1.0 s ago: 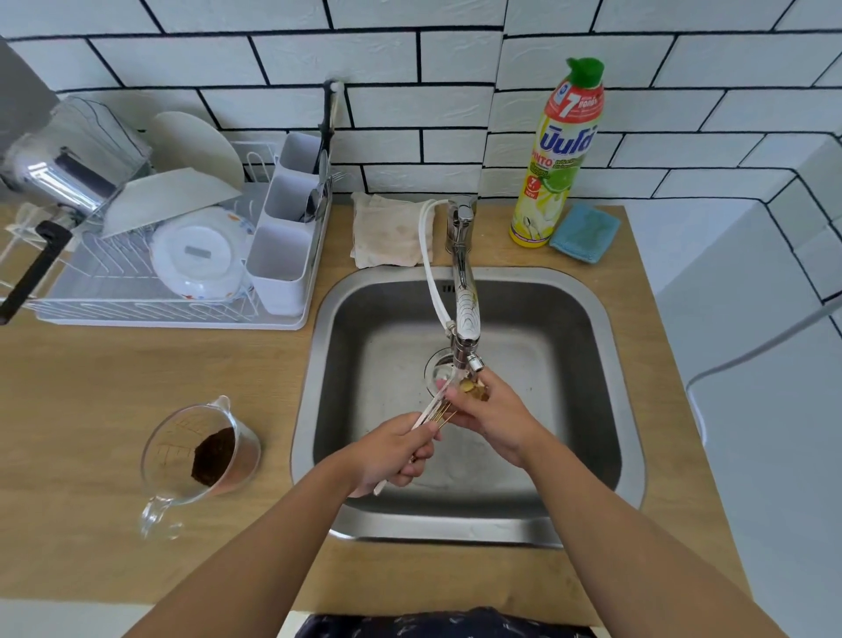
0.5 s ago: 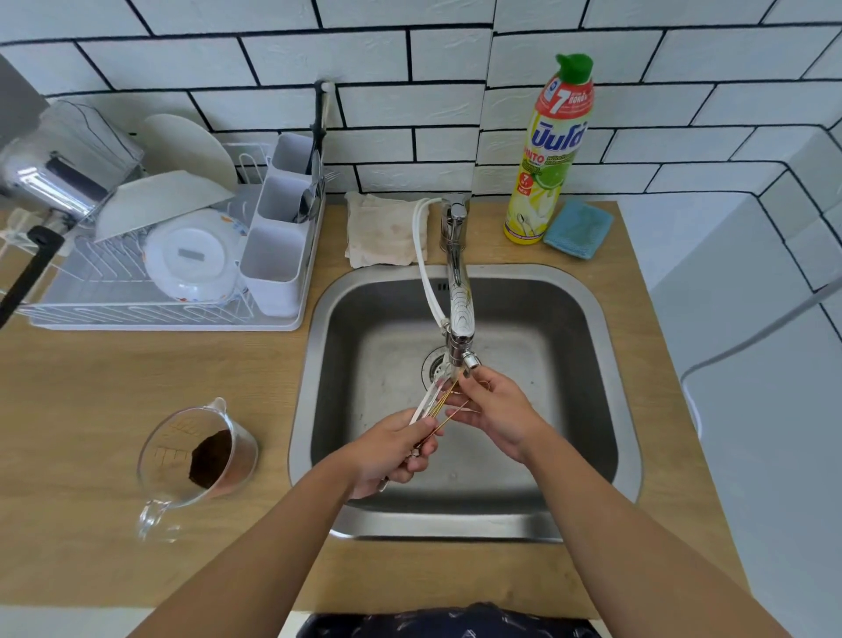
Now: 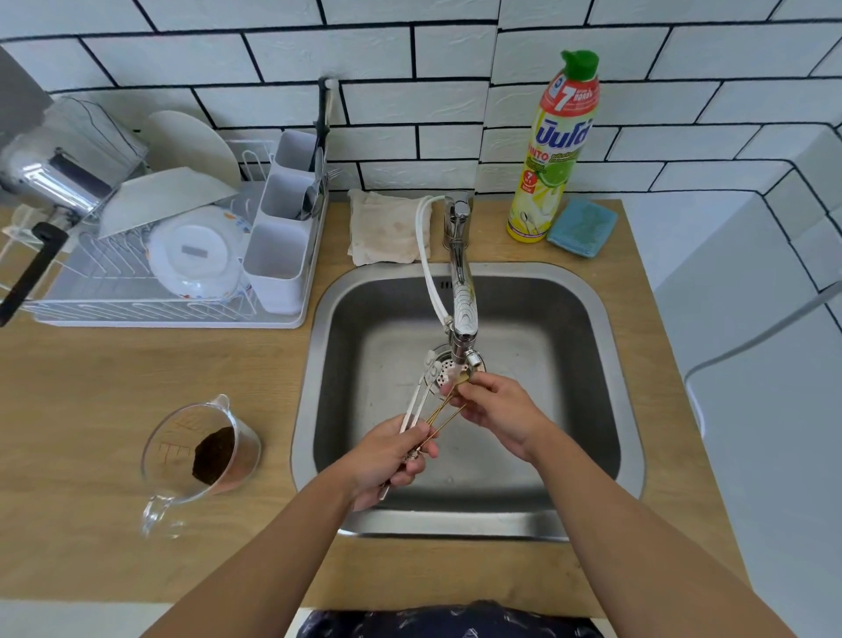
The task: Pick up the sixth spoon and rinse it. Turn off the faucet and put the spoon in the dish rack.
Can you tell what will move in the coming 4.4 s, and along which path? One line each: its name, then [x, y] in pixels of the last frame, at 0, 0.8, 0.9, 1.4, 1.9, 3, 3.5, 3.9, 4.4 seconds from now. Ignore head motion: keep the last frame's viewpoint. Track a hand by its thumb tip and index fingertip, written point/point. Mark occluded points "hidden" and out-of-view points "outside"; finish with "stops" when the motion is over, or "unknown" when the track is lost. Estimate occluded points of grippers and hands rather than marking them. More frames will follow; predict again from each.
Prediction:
bunch of long gold and silver spoons: [425, 420] [432, 422] [434, 418] [470, 380] [523, 360] [398, 409] [389, 362] [394, 371] [372, 409]
left hand: [429, 425]/[434, 436] [434, 434]/[448, 446] [436, 423]/[444, 444] [468, 366]/[464, 406] [505, 368]/[501, 385] [413, 408]/[409, 429] [401, 372]/[396, 384] [400, 385]/[394, 398] [375, 407]/[366, 428]
right hand: [457, 388]/[444, 386] [452, 371]/[436, 373] [458, 363]/[440, 368] [471, 348]/[460, 359] [531, 338]/[524, 340] [462, 371]/[459, 375] [509, 362]/[529, 371] [492, 388]/[503, 392] [505, 427]/[505, 413]

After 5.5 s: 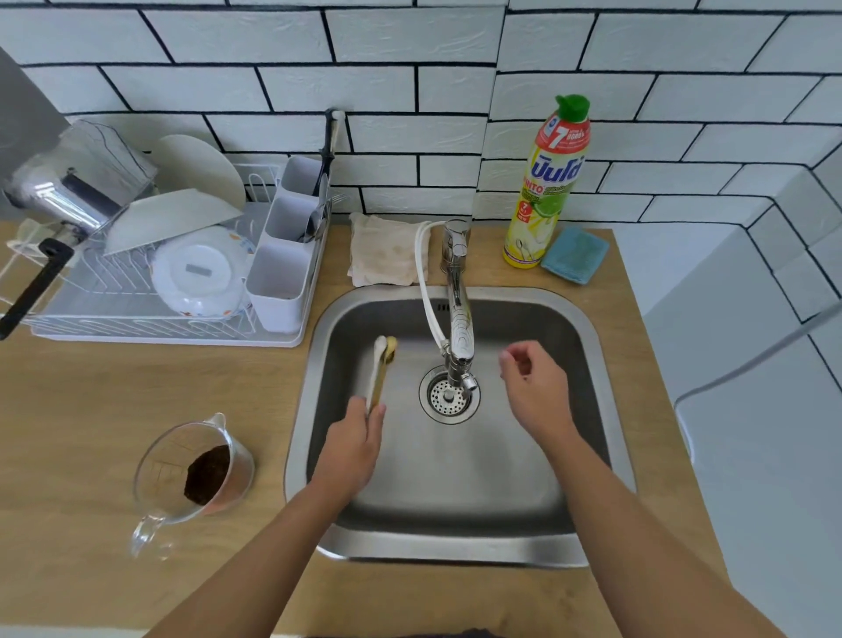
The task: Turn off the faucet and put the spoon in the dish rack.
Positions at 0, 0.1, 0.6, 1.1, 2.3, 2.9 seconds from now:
bunch of long gold and silver spoons: [375, 388] [374, 397] [377, 419] [427, 430] [499, 440] [312, 206]
left hand: [382, 405]/[377, 421] [377, 413]/[373, 430] [379, 422]/[370, 435] [437, 432]/[429, 449] [405, 394]/[442, 409] [173, 231]/[233, 238]
right hand: [505, 355]/[502, 356] [514, 385]/[514, 392] [496, 443]/[496, 427] [456, 418]/[452, 443] [501, 425]/[483, 436] [303, 197]/[285, 221]

